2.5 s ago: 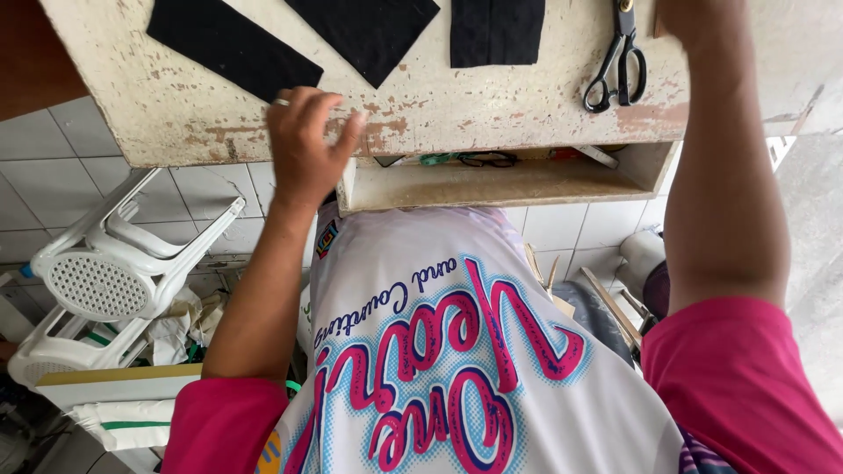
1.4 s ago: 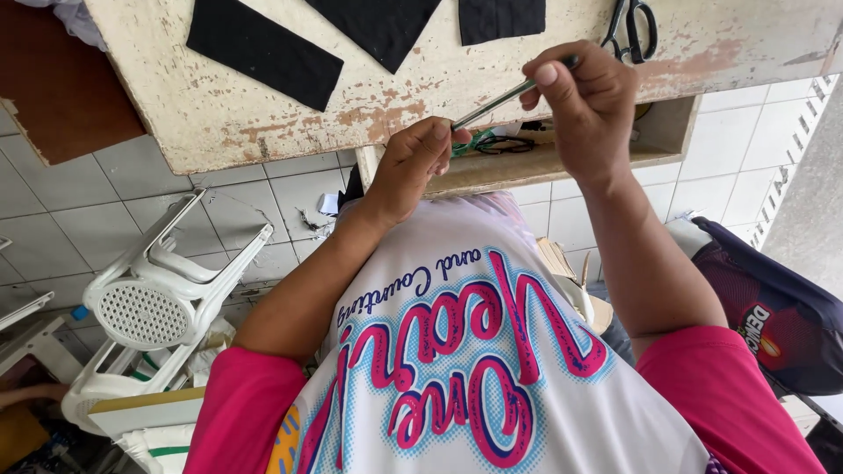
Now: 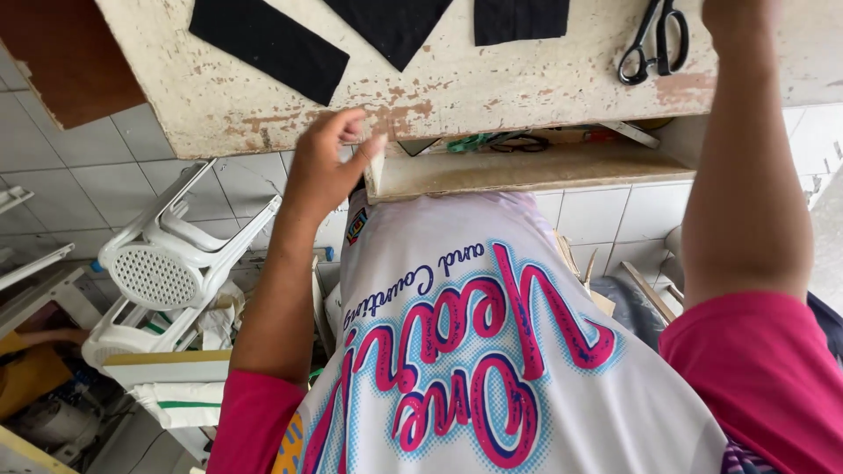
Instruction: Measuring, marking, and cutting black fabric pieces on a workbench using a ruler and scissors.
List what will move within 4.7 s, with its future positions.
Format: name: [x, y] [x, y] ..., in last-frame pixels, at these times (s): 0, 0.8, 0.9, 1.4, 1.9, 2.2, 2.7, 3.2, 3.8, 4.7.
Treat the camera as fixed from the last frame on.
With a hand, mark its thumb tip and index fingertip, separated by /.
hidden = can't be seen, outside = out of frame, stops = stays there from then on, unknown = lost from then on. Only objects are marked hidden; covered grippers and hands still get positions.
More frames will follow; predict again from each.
narrow black fabric strip: [269, 45] [269, 45] [269, 45] [269, 45] [269, 45] [269, 45] [269, 45] [252, 36] [243, 44] outside
left hand: [383, 140]/[365, 117] [314, 84]/[309, 89] [312, 83]/[311, 89] [320, 84]/[315, 87] [309, 92]/[309, 88] [306, 91]/[307, 86] [306, 97]/[307, 99] [288, 87]/[290, 90] [299, 104]/[302, 108] outside
right hand: [727, 1]/[710, 16] [520, 158]/[535, 162] [490, 154]/[498, 165] [461, 160]/[467, 159] [509, 167]/[517, 160] [580, 159]/[569, 151] [639, 73]/[661, 59] [383, 94]/[373, 75] [312, 92]/[318, 105] outside/[416, 3]

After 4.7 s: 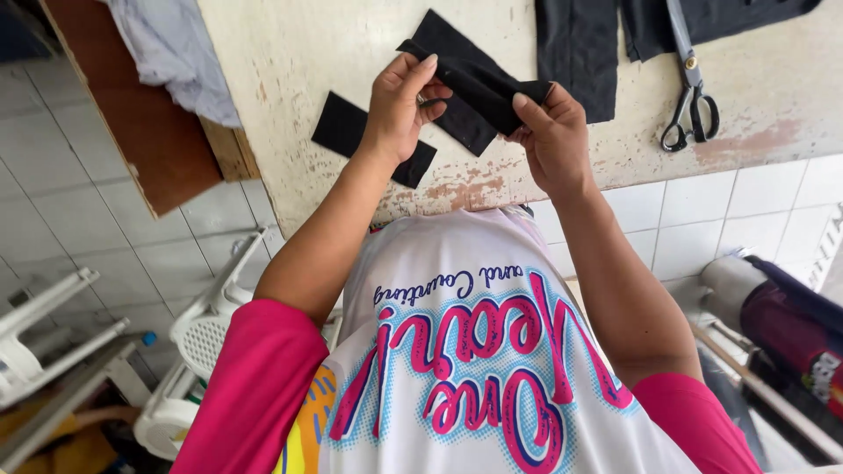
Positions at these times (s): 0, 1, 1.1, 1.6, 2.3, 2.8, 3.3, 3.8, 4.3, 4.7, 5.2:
black-handled tailor scissors: [692, 76] [692, 76] [692, 76] [692, 76] [690, 72] [641, 153] [544, 146] [534, 139] [508, 115] [490, 95] [483, 78]
narrow black fabric strip: [474, 84] [441, 104] [442, 104] [439, 106] [452, 110] stops
left hand: [434, 63]/[422, 80] [396, 89]/[391, 101] [396, 89]/[391, 100] [395, 89]/[391, 102] [403, 87]/[391, 81] [482, 137]/[445, 91] stops
right hand: [517, 99]/[525, 101] [482, 138]/[501, 115] [482, 139]/[501, 114] [559, 119]/[581, 108] [674, 136]/[696, 114] [659, 192]/[667, 203] [563, 198]/[589, 194] [546, 191]/[581, 186] [511, 166]/[552, 161] [491, 145]/[536, 144] [480, 130]/[527, 127]

